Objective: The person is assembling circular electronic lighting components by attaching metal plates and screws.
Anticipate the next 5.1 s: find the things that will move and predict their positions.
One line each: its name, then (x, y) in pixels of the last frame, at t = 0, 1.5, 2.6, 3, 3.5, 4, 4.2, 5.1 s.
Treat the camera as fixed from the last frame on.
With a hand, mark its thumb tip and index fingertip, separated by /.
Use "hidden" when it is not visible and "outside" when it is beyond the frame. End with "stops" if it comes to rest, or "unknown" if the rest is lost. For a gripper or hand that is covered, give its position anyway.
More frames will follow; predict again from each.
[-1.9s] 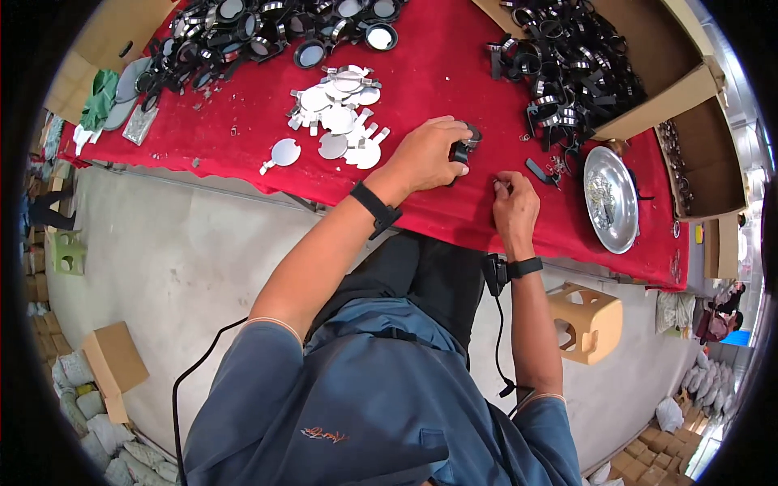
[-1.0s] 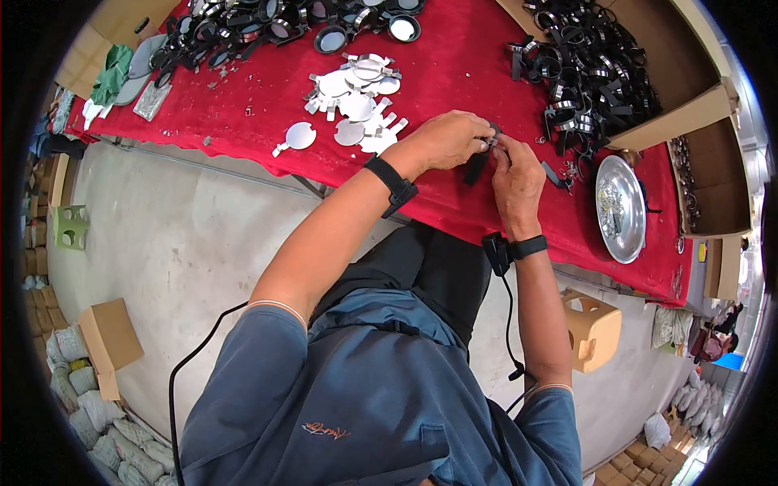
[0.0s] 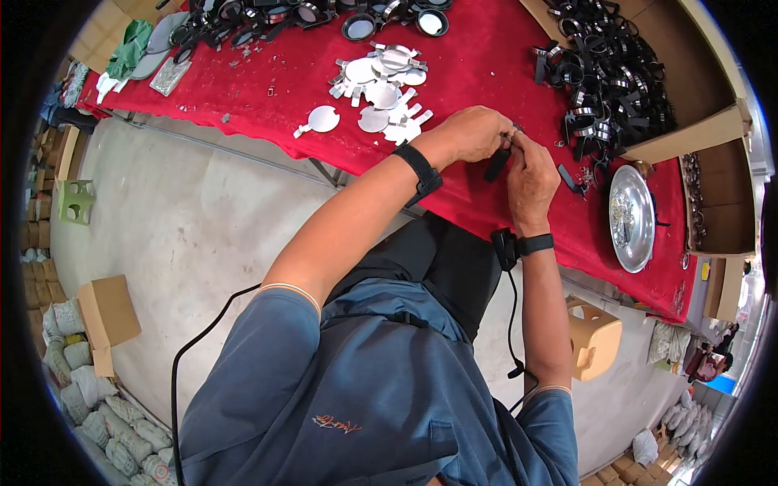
black ring housing with handle and metal plate: (508, 141) (507, 138) (505, 137) (506, 137) (504, 138) (504, 136) (500, 133) (494, 133)
left hand: (501, 141)/(509, 138) (499, 134)/(508, 126) (498, 131)/(506, 127) (497, 135)/(508, 130) (497, 132)/(505, 122) (488, 135)/(499, 128) (485, 138)/(496, 128) (481, 134)/(495, 126)
right hand: (519, 146)/(518, 133) (505, 164)/(510, 151) (510, 157)/(515, 144) (514, 146)/(514, 136) (510, 146)/(512, 139) (517, 151)/(520, 140) (517, 153)/(520, 139) (597, 182)/(601, 174)

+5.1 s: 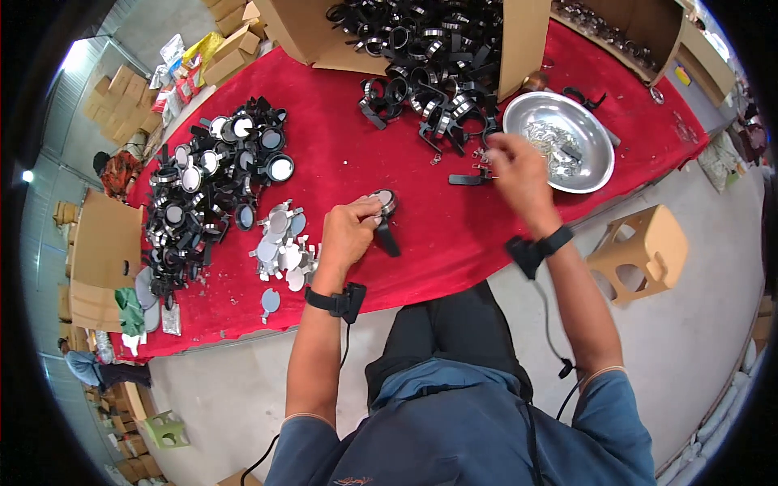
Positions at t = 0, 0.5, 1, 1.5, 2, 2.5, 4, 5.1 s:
small metal fastener: hidden hidden hidden (541, 154) (437, 204) (397, 211) stops
right hand: (493, 155)/(492, 142) (545, 154)/(547, 155) (550, 146)/(552, 146) (538, 149)/(536, 146) (443, 197)/(439, 197) (398, 205)/(396, 210) (398, 223)/(396, 210) (397, 223)/(395, 209)

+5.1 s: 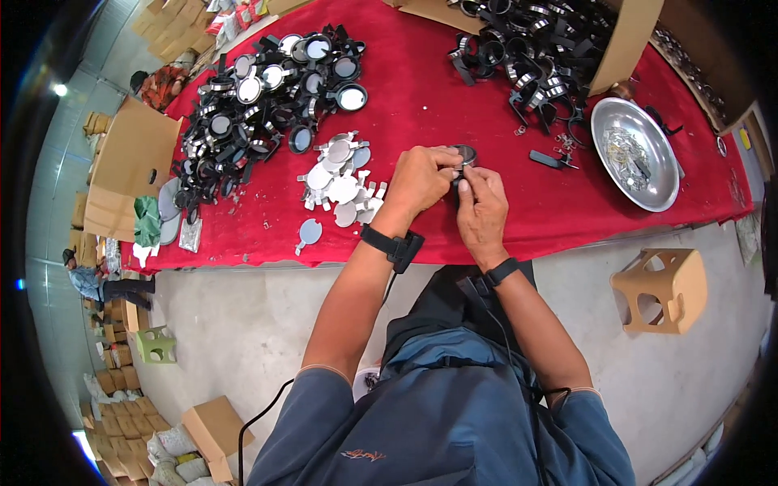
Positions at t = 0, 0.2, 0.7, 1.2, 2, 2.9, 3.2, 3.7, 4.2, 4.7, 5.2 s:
black ring housing with handle and metal plate: (463, 159) (459, 161) (464, 169) (466, 171) (474, 171) (469, 170) (459, 163) (400, 188) (178, 103) hidden hidden
small gray-handled tool: (546, 159) (546, 159) (539, 153) (517, 157) (477, 165) (486, 179) (510, 180) (507, 170) (497, 175) (512, 175) (533, 174)
left hand: (452, 170)/(458, 157) (448, 173)/(453, 157) (469, 203)/(463, 167) (476, 199)/(464, 165) (473, 186)/(470, 162) (479, 196)/(468, 166) (462, 194)/(448, 144) (391, 222)/(400, 173) (189, 103)/(168, 107) (334, 145)/(333, 133) (457, 60)/(436, 34)
right hand: (464, 183)/(464, 168) (491, 175)/(493, 158) (553, 165)/(551, 153) (519, 167)/(520, 154) (473, 180)/(485, 171) (488, 183)/(495, 181) (513, 182)/(509, 179) (510, 171)/(504, 167) (501, 175)/(495, 173) (516, 176)/(511, 173) (562, 189)/(563, 173)

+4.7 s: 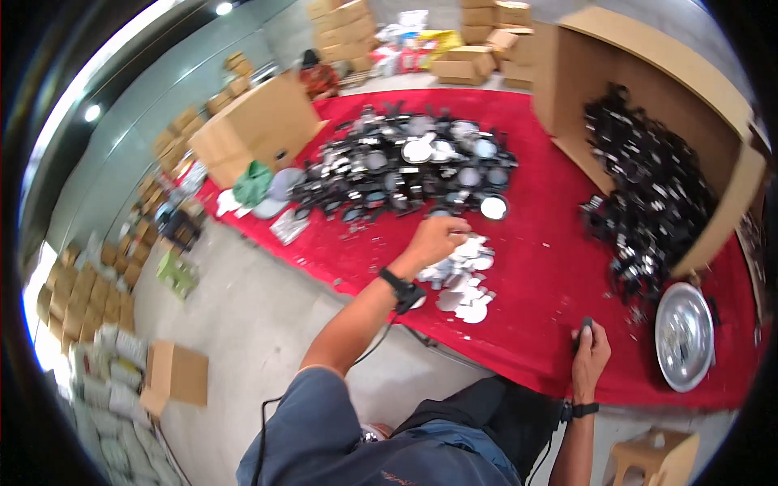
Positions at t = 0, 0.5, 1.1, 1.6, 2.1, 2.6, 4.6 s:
small gray-handled tool: (586, 326) (601, 331) (617, 337) hidden hidden hidden hidden
black ring housing with handle: (593, 216) (593, 216) (590, 230) (547, 265) (542, 310) (576, 286) (562, 297)
round metal plate with tab: (418, 301) (418, 301) (418, 301) (418, 301) (418, 301) (416, 299) (593, 315)
left hand: (464, 239)/(465, 228) (583, 211)/(574, 179) (593, 237)/(578, 212) (552, 251)/(558, 250) (532, 301)/(549, 298) (416, 314)/(419, 296) (538, 294)/(535, 273)
right hand: (588, 328)/(585, 324) (617, 350)/(623, 337) (614, 345)/(621, 333) (613, 336)/(628, 321) (540, 331)/(534, 328) (578, 309)/(596, 291) (600, 333)/(605, 324)

